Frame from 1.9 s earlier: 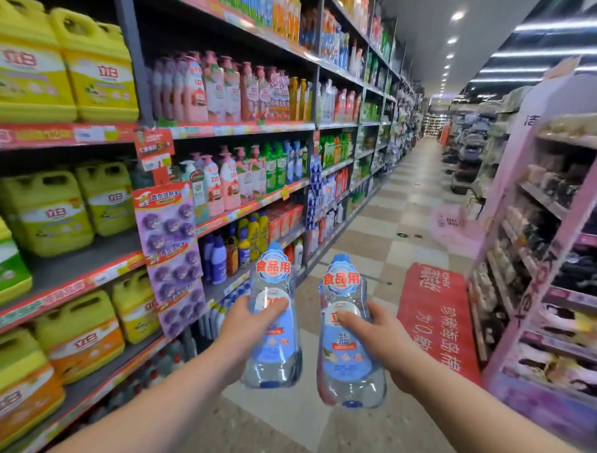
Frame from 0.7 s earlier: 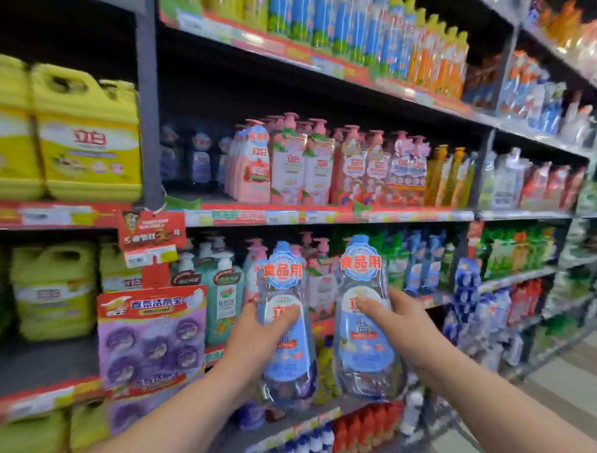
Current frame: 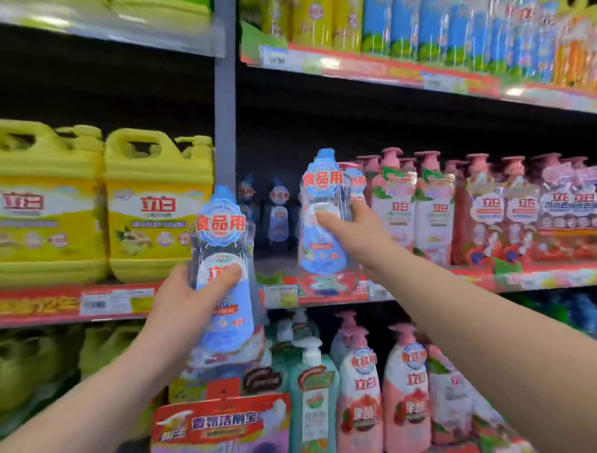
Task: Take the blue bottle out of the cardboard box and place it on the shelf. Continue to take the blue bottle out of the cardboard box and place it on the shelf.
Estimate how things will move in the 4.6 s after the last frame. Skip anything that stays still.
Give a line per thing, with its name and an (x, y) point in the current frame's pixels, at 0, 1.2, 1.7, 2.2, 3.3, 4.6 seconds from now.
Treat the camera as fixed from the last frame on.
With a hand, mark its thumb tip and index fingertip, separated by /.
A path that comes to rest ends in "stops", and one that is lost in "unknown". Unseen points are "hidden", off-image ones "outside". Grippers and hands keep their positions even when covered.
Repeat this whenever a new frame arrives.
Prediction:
blue dish soap bottle: (326, 224) (256, 218) (259, 215) (259, 215) (259, 215) hidden
blue dish soap bottle: (224, 280) (235, 236) (296, 209) (289, 222) (292, 219) hidden
left hand: (233, 266)/(226, 266) (251, 230)/(231, 217) (307, 203)/(292, 195) (268, 206)/(253, 171) (233, 226)/(242, 179) outside
right hand: (316, 214)/(326, 208) (250, 244)/(257, 228) (289, 181)/(284, 177) (280, 203)/(287, 188) (278, 227)/(301, 203) outside

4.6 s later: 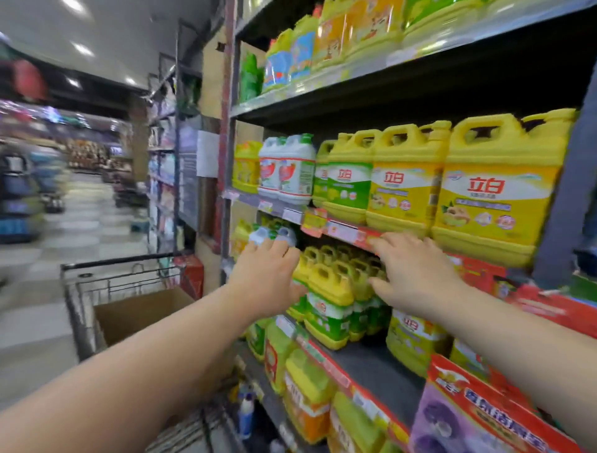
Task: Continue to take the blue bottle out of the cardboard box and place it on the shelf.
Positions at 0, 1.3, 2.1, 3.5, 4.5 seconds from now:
blue dish soap bottle: hidden (162, 392) (162, 392) (181, 367) (177, 337)
blue dish soap bottle: hidden (151, 387) (151, 387) (150, 400) (165, 333)
left hand: (310, 286)/(297, 251) (98, 303)/(96, 295) (156, 337)/(157, 335) (148, 399)/(158, 393) (164, 336)/(169, 335)
right hand: (362, 276)/(362, 238) (137, 297)/(147, 283) (175, 345)/(189, 345) (187, 358)/(192, 366) (181, 329)/(188, 338)

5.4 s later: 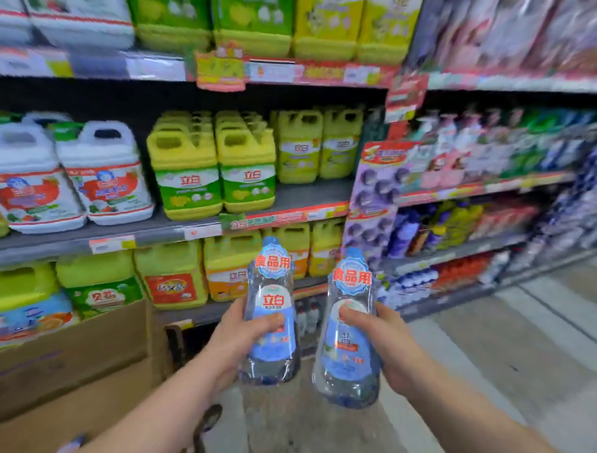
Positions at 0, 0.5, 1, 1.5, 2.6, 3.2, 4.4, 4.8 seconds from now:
blue dish soap bottle: (348, 332) (557, 300) (557, 192) (541, 120) (419, 23) (407, 29) (421, 25) (421, 25)
blue dish soap bottle: (271, 315) (455, 270) (488, 174) (481, 126) (452, 26) (468, 28) (442, 31) (440, 30)
left hand: (286, 324)/(279, 306) (471, 278)/(462, 260) (507, 177)/(492, 165) (491, 127)/(480, 120) (442, 39)/(429, 23) (459, 46)/(437, 24) (420, 26)/outside (411, 28)/outside
right hand: (337, 315)/(338, 309) (543, 284)/(538, 274) (547, 179)/(549, 173) (532, 111)/(531, 106) (416, 16)/(418, 8) (402, 53)/(405, 36) (439, 11)/outside (422, 51)/(444, 12)

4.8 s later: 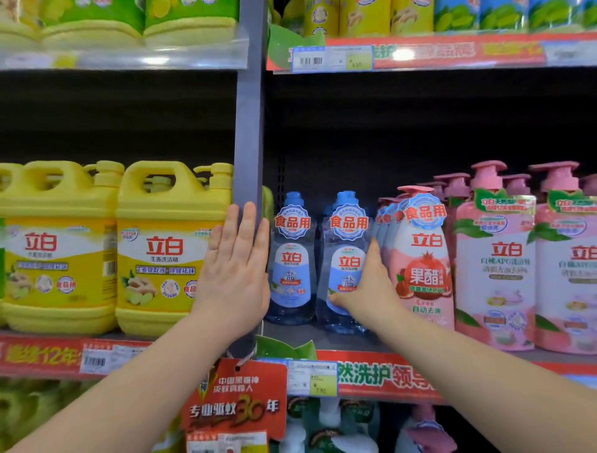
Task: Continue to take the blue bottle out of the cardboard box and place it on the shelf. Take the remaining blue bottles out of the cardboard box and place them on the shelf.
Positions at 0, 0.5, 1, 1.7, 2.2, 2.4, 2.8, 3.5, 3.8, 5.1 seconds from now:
left hand: (265, 268)/(259, 213) (259, 278)/(257, 221) (269, 269)/(259, 213) outside unknown
right hand: (325, 295)/(368, 234) (327, 291)/(362, 235) (334, 287)/(341, 245) outside/(125, 447) unknown

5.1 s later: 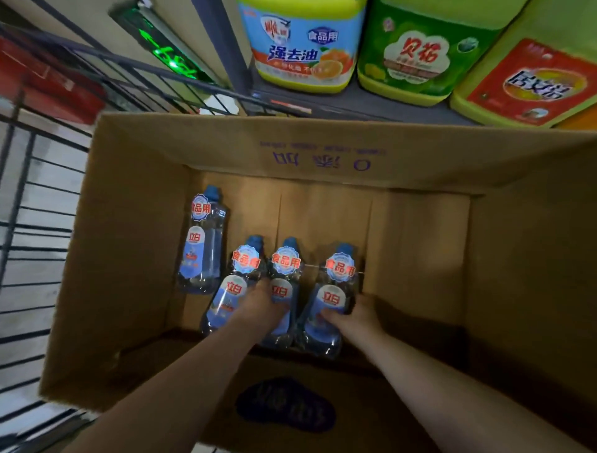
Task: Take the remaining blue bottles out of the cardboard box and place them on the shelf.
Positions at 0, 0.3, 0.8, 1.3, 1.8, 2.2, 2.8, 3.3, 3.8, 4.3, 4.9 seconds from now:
blue dish soap bottle: (329, 303) (323, 299) (332, 302) (343, 307) (372, 338) outside hidden hidden hidden hidden hidden
blue dish soap bottle: (281, 295) (285, 294) (293, 299) (295, 302) (270, 307) (419, 445) hidden hidden hidden hidden hidden
left hand: (284, 302)/(272, 283) (292, 298)/(267, 281) (298, 313)/(272, 277) (298, 310)/(285, 279) (281, 319)/(270, 286) outside/(438, 380) unknown
right hand: (318, 315)/(334, 299) (328, 307)/(341, 295) (318, 308)/(338, 292) (332, 310)/(347, 297) (356, 332)/(382, 307) outside unknown

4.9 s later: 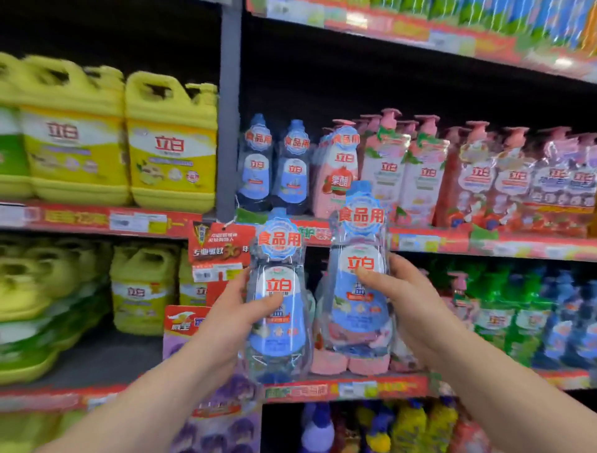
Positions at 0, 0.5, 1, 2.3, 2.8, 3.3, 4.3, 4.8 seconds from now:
blue dish soap bottle: (360, 278) (263, 153) (253, 160) (284, 145) stops
blue dish soap bottle: (277, 299) (208, 208) (195, 200) (254, 179) (296, 172) stops
left hand: (280, 297)/(273, 270) (210, 209)/(209, 186) (201, 202)/(196, 177) (260, 184)/(251, 159) (294, 167)/(278, 143) (284, 190)/(250, 151) (263, 195)/(245, 150) (274, 194)/(252, 152)
right hand: (353, 276)/(353, 259) (276, 164)/(288, 156) (252, 175)/(262, 160) (273, 151)/(267, 167) (287, 190)/(296, 168) (291, 211)/(301, 158) (298, 207)/(302, 158) (298, 203)/(303, 160)

